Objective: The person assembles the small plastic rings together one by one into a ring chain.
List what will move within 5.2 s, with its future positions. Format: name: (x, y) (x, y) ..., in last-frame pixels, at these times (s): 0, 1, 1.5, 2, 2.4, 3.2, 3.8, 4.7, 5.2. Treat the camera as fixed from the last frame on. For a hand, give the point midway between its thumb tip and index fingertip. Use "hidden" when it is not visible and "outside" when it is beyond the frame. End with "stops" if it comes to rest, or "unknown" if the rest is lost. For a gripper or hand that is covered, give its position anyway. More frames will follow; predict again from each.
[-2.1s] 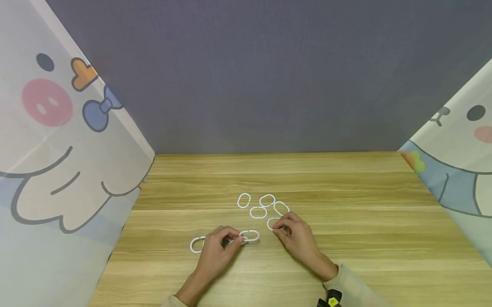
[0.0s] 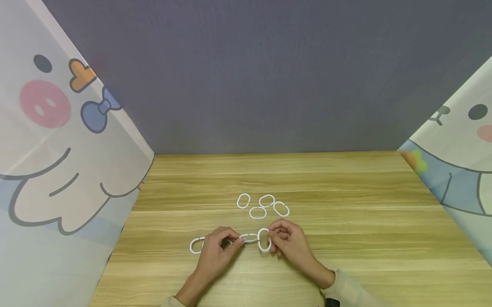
left hand: (242, 246) (244, 247) (243, 246) (243, 244) (242, 243) (241, 240) (254, 242) (254, 250) (252, 251)

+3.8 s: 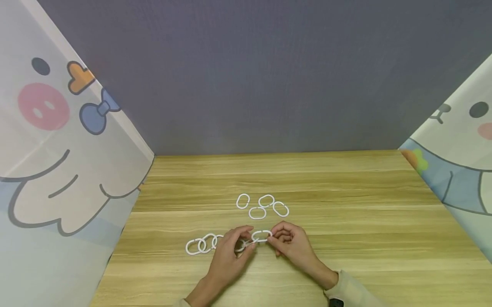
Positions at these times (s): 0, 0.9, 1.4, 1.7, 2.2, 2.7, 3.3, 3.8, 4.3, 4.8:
white plastic ring: (281, 209) (281, 209) (281, 209) (281, 209) (281, 209) (280, 209) (283, 217) (280, 221) stops
right hand: (269, 244) (268, 247) (267, 248) (269, 241) (279, 225) (280, 224) (281, 228) (281, 231) (283, 219) (283, 220)

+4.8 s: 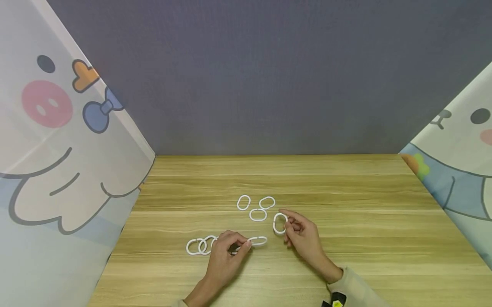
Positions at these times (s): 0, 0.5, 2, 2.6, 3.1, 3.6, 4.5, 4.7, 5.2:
white plastic ring: (280, 223) (273, 235) (271, 235) (274, 231) (274, 230) (271, 230) (265, 235) (263, 237) (260, 240)
left hand: (249, 250) (250, 250) (251, 251) (250, 247) (246, 243) (240, 238) (251, 241) (251, 242) (253, 249)
right hand: (284, 222) (274, 233) (272, 234) (279, 233) (281, 231) (279, 234) (272, 242) (271, 245) (268, 249)

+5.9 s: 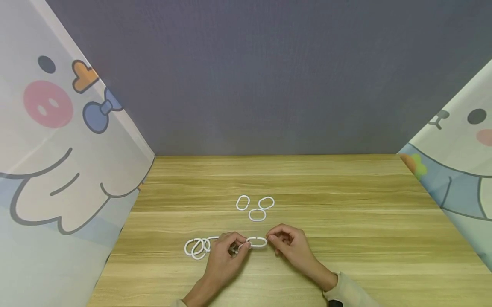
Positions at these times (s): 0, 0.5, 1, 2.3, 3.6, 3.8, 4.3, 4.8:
white plastic ring: (257, 215) (257, 215) (257, 215) (272, 220) (264, 233) (263, 234) (265, 234) (271, 231)
right hand: (268, 243) (270, 233) (268, 228) (280, 233) (271, 245) (270, 246) (271, 247) (273, 243)

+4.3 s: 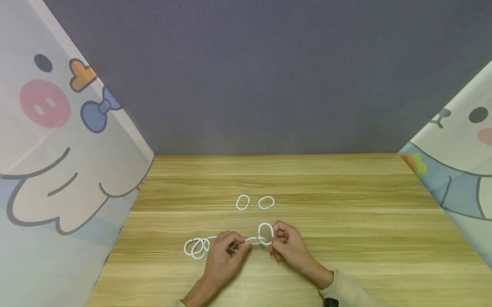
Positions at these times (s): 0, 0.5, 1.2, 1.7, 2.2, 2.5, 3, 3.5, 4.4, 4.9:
white plastic ring: (265, 234) (271, 231) (268, 227) (267, 227) (266, 228) (264, 229) (261, 232) (258, 237) stops
right hand: (271, 247) (273, 243) (274, 232) (274, 234) (273, 235) (272, 237) (268, 241) (264, 246) (272, 227) (269, 213)

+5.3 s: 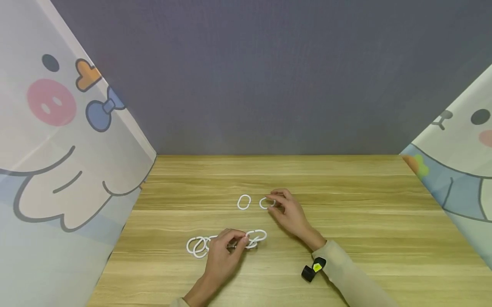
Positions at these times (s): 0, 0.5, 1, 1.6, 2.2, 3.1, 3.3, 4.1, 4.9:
white plastic ring: (267, 203) (266, 204) (271, 206) (274, 219) (268, 220) (265, 227) (267, 230) (266, 238) (265, 242)
left hand: (247, 243) (247, 244) (247, 243) (247, 243) (248, 244) (248, 244) (246, 242) (242, 239) (255, 250)
right hand: (267, 205) (266, 206) (271, 210) (278, 220) (274, 224) (270, 230) (272, 230) (269, 238) (266, 243)

